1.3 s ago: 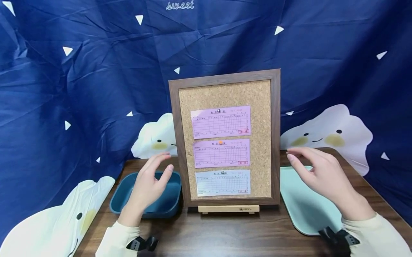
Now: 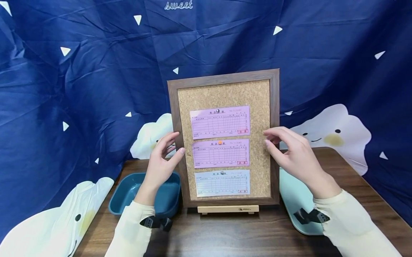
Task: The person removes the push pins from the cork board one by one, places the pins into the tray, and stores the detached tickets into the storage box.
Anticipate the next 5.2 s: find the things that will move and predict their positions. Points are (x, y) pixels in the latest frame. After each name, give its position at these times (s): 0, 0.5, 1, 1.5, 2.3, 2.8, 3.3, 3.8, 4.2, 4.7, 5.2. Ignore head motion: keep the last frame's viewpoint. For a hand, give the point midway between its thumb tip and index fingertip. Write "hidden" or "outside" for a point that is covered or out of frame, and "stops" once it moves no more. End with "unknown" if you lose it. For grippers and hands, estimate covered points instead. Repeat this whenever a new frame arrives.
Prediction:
left hand: (186, 141) (191, 137) (192, 131) (194, 126) (197, 121) (199, 118) (199, 118) (199, 122) stops
right hand: (270, 138) (261, 134) (254, 129) (247, 121) (234, 114) (228, 112) (227, 110) stops

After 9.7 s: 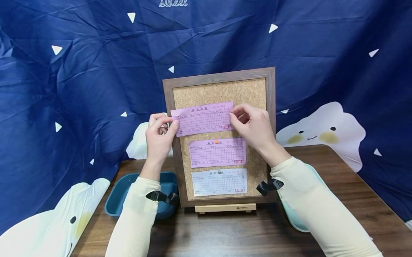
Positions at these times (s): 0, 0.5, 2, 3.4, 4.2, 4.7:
pink paper ticket: (203, 119) (199, 119) (187, 123) (177, 123) (173, 126) (166, 128)
dark metal push pin: (230, 112) (238, 110) (249, 111) (264, 113) (271, 118) (277, 121)
left hand: (181, 122) (177, 123) (166, 121) (155, 123) (152, 126) (146, 128)
right hand: (237, 114) (245, 112) (255, 111) (270, 114) (278, 118) (282, 121)

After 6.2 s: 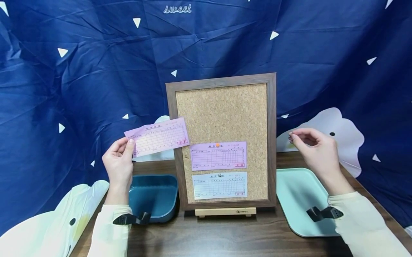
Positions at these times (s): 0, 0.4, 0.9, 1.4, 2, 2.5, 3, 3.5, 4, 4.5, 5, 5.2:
pink paper ticket: (158, 137) (157, 140) (156, 143) (153, 148) (150, 152) (149, 155) (147, 157) (147, 159) (146, 164) (145, 168) (146, 174) (145, 176)
dark metal push pin: (290, 134) (291, 138) (293, 142) (293, 148) (293, 152) (294, 156) (294, 159) (295, 161) (295, 164) (296, 167) (296, 169) (297, 170)
left hand: (138, 138) (138, 141) (137, 144) (136, 148) (132, 152) (131, 156) (129, 157) (129, 159) (128, 163) (128, 167) (128, 172) (128, 174)
right hand: (296, 134) (297, 139) (300, 143) (298, 148) (299, 153) (300, 157) (301, 159) (301, 162) (301, 165) (301, 168) (302, 170) (303, 171)

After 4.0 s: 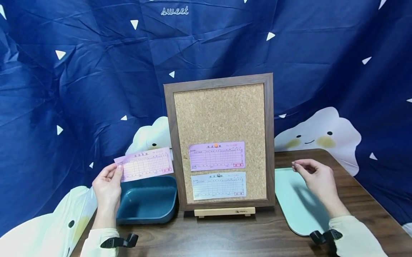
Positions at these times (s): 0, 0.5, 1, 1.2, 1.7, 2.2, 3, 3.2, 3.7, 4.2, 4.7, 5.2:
pink paper ticket: (145, 165) (144, 169) (144, 175) (144, 177) (144, 181) (144, 185) (145, 191) (144, 191) (144, 193) (143, 195) (142, 198) (150, 201)
dark metal push pin: (294, 163) (294, 166) (294, 168) (295, 169) (296, 171) (296, 173) (297, 178) (298, 179) (298, 182) (299, 184) (301, 184) (300, 189)
left hand: (127, 164) (127, 169) (127, 174) (127, 175) (127, 179) (126, 182) (128, 185) (128, 185) stops
right hand: (299, 164) (300, 167) (300, 169) (301, 170) (301, 172) (302, 174) (302, 179) (302, 180) (303, 182) (305, 183) stops

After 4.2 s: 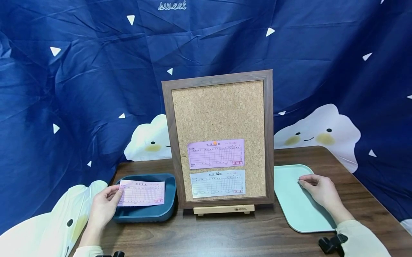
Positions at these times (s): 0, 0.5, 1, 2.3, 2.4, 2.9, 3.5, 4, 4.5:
pink paper ticket: (142, 193) (140, 196) (149, 200) stops
left hand: (127, 188) (127, 188) (125, 187) (134, 180) (134, 179) (137, 177) (141, 175) (145, 172) (150, 171)
right hand: (304, 181) (306, 180) (307, 179) (303, 167) (304, 167) (303, 165) (302, 162) (299, 160) (296, 161)

